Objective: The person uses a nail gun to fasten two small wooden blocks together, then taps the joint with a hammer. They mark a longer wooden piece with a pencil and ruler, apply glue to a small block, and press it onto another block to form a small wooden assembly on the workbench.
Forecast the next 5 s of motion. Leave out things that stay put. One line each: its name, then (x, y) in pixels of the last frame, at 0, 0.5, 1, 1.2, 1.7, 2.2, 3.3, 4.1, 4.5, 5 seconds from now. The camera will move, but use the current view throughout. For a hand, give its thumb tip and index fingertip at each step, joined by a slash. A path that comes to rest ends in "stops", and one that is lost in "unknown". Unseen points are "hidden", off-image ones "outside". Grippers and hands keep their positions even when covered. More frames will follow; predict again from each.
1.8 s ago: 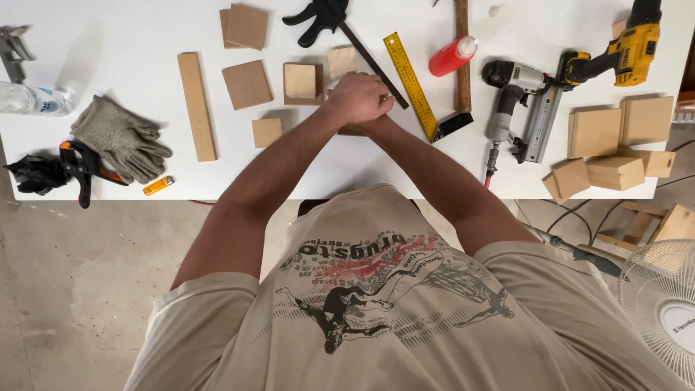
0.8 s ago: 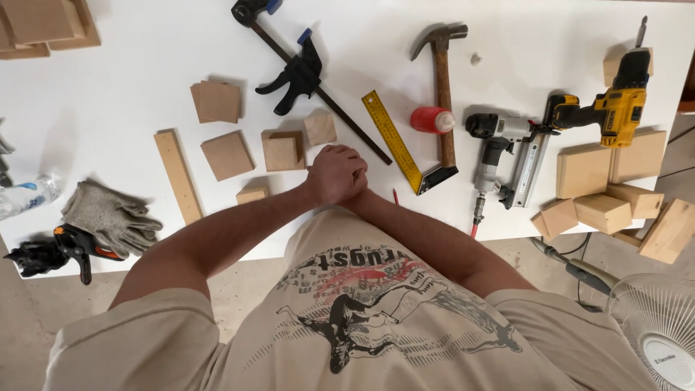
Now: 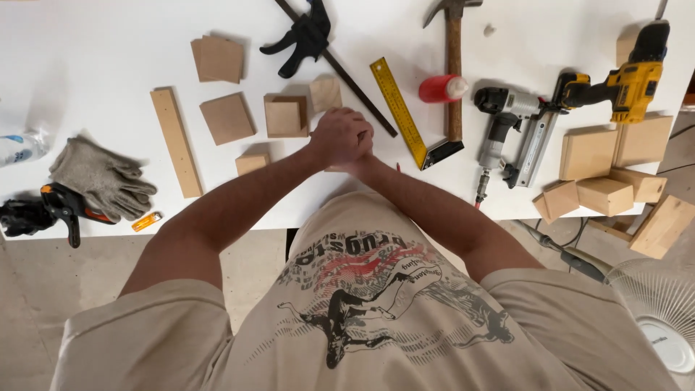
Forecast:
stacked wooden block and square plate assembly: (338, 154) (350, 174) (351, 170) (350, 171) (351, 171) (352, 171) (353, 173) (352, 171) (351, 171) (353, 177)
left hand: (370, 134)/(367, 137) (318, 159)/(315, 147) (345, 173)/(323, 148) (348, 173)/(328, 152) (346, 173)/(334, 164) (346, 173)/(334, 165) (345, 172)/(334, 161) (346, 171)/(336, 161) (348, 172)/(338, 160) (344, 174)/(328, 158)
right hand: (338, 80)/(341, 64) (386, 142)/(386, 134) (358, 173)/(373, 157) (354, 177)/(368, 161) (353, 179)/(365, 171) (352, 179)/(363, 174) (356, 178)/(366, 164) (356, 176)/(367, 163) (357, 175)/(368, 161) (364, 174)/(379, 160)

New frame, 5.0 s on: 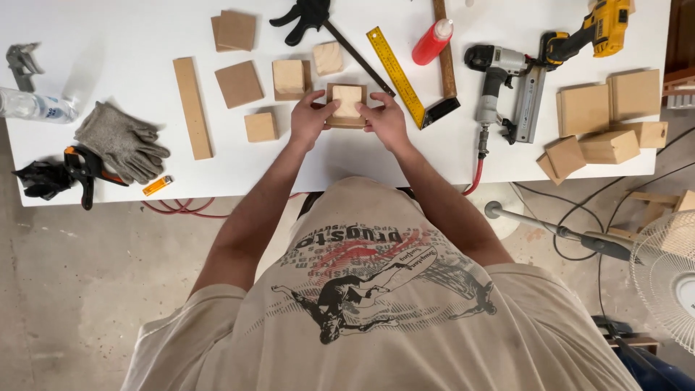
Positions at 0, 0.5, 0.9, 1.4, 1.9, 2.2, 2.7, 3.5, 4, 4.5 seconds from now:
stacked wooden block and square plate assembly: (346, 104) (346, 114) (346, 108) (349, 102) (349, 103) (348, 107) (349, 130) (337, 130) stops
left hand: (338, 100)/(323, 94) (341, 90)/(327, 103) (322, 73)/(327, 97) (338, 112)/(325, 94) (339, 114)/(324, 95) (339, 120)/(325, 96) (342, 152)/(334, 114) (340, 156)/(335, 108) stops
right hand: (357, 103)/(372, 97) (354, 92)/(363, 103) (354, 82)/(363, 95) (357, 72)/(367, 92) (367, 91)/(368, 96) (369, 100)/(369, 100) (368, 131)/(369, 118) (335, 145)/(331, 115) stops

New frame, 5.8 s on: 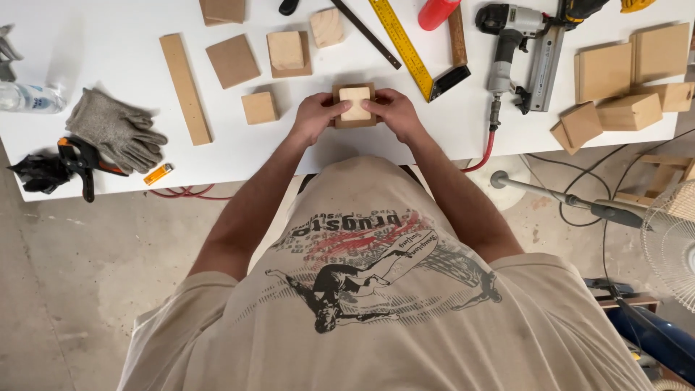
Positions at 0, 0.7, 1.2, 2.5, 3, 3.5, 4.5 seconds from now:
stacked wooden block and square plate assembly: (354, 105) (355, 99) (354, 99) (332, 82) (329, 68) (331, 69) (350, 102)
left hand: (356, 100)/(338, 96) (347, 67)/(338, 78) (347, 69)/(337, 83) (328, 44)/(318, 52) (318, 32)/(321, 38) (319, 35)/(322, 41) (340, 80)/(329, 93)
right hand: (359, 100)/(371, 94) (357, 66)/(369, 79) (360, 64)/(372, 81) (351, 76)/(355, 80) (350, 59)/(353, 62) (350, 59)/(354, 62) (365, 73)/(368, 92)

